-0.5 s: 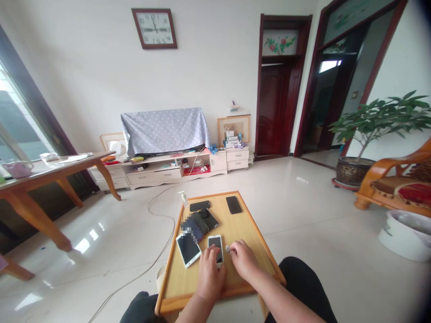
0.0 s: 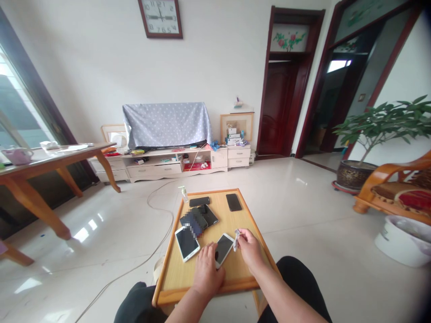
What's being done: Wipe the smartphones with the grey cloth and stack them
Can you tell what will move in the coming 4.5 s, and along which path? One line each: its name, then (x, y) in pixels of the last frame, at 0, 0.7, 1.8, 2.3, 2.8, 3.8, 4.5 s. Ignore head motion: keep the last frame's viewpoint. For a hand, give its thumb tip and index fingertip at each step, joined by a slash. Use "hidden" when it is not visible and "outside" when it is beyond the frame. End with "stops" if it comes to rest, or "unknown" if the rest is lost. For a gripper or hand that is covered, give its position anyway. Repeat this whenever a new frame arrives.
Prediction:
white smartphone: (223, 249) (218, 253) (217, 254) (215, 261) (218, 257) (223, 260) (222, 259)
grey cloth: (228, 246) (226, 246) (206, 248) (225, 249) (226, 251) (232, 247) (233, 252)
left hand: (216, 269)/(218, 247) (213, 269)/(207, 250) (208, 274)/(201, 250) (212, 281)/(205, 259) (215, 273)/(211, 260) (219, 267)/(214, 256) (218, 274)/(215, 259)

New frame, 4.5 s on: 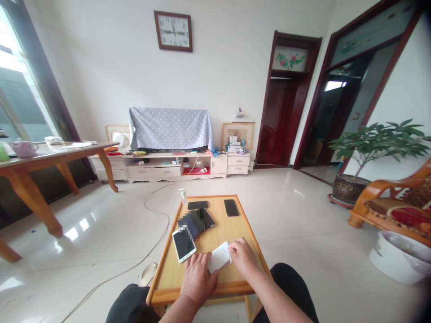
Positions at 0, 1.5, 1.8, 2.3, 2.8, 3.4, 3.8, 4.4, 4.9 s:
grey cloth: (230, 252) (220, 257) (221, 263) (224, 252) (209, 258) (226, 240) (229, 249) (221, 248) (225, 242)
left hand: (215, 271)/(213, 257) (212, 271)/(209, 253) (213, 271)/(209, 253) (213, 271)/(208, 253) (208, 271)/(206, 251) (211, 273)/(206, 252) (212, 273)/(208, 256) stops
right hand: (231, 248)/(229, 251) (225, 257)/(222, 252) (223, 249)/(225, 257) (225, 261)/(221, 251) (213, 268)/(206, 258) (220, 251)/(219, 242) (222, 265)/(224, 252) (219, 259)/(215, 250) (223, 250)/(222, 239)

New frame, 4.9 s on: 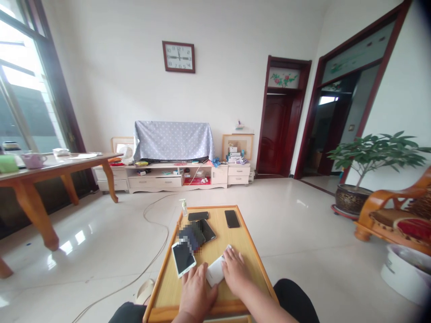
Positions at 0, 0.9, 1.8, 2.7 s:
grey cloth: (226, 254) (230, 263) (221, 269) (226, 261)
left hand: (214, 286)/(209, 268) (213, 285)/(214, 271) (218, 284)/(219, 265) (215, 283)/(212, 268)
right hand: (224, 262)/(223, 251) (231, 269)/(229, 259) (229, 269)/(225, 268) (225, 270)/(221, 261)

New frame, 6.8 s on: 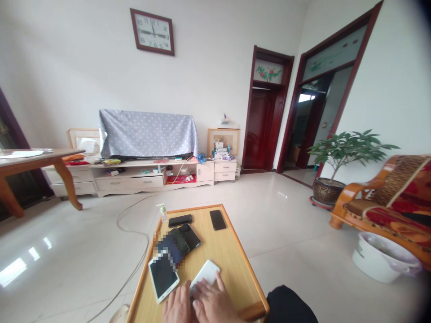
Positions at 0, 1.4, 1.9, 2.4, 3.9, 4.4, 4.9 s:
white smartphone: (204, 279) (196, 286) (198, 280) (198, 281) (202, 280) (209, 277) (208, 272)
grey cloth: (195, 292) (202, 276) (202, 276) (202, 276) (208, 266) (217, 261) hidden
right hand: (199, 295)/(192, 286) (202, 292)/(197, 277) unknown

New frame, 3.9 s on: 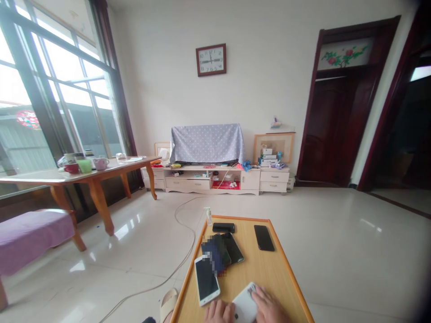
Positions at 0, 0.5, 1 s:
white smartphone: (245, 304) (254, 305) (253, 300)
grey cloth: (253, 291) (264, 291) hidden
right hand: (262, 309)/(251, 294) (270, 292)/(265, 291) (260, 295)/(253, 293)

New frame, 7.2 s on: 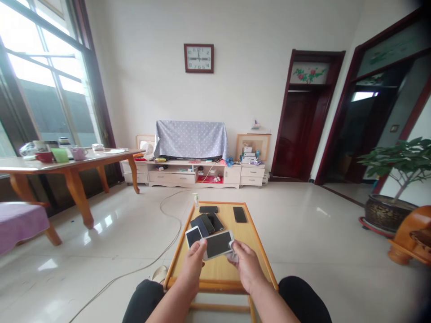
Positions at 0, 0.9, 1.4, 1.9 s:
white smartphone: (218, 245) (229, 257) (230, 257) (229, 261)
grey cloth: (233, 254) (239, 259) (243, 262) (242, 265)
left hand: (207, 241)/(209, 249) (225, 256)/(221, 265) (224, 259)/(220, 257) (224, 277)/(218, 255)

